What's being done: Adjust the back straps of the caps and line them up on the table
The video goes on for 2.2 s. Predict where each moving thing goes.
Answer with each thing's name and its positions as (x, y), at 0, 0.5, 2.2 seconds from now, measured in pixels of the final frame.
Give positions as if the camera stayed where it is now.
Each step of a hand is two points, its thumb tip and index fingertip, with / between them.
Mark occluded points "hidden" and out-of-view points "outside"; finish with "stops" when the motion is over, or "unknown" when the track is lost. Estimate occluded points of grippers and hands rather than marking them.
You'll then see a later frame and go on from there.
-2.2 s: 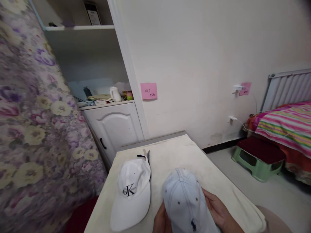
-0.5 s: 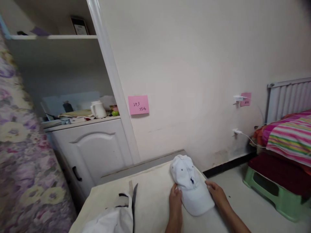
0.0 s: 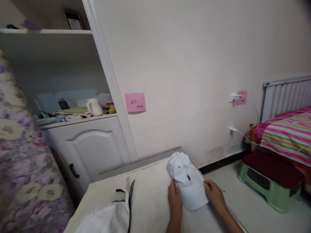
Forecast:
light blue Polo cap: (185, 179) (186, 177) (186, 192)
white CK cap: (106, 221) (106, 221) outside
left hand: (178, 183)/(176, 179) (187, 199)/(181, 187) outside
right hand: (203, 183)/(203, 184) (210, 190)/(207, 185) outside

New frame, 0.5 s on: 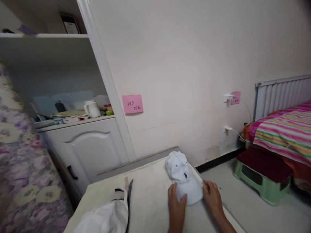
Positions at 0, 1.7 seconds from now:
light blue Polo cap: (182, 175) (182, 188)
white CK cap: (104, 220) outside
left hand: (183, 195)/(178, 184) outside
right hand: (205, 186)/(203, 182) outside

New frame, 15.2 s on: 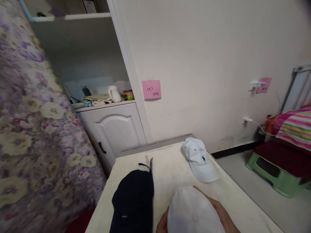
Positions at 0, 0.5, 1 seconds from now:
white CK cap: (193, 217) (198, 229) outside

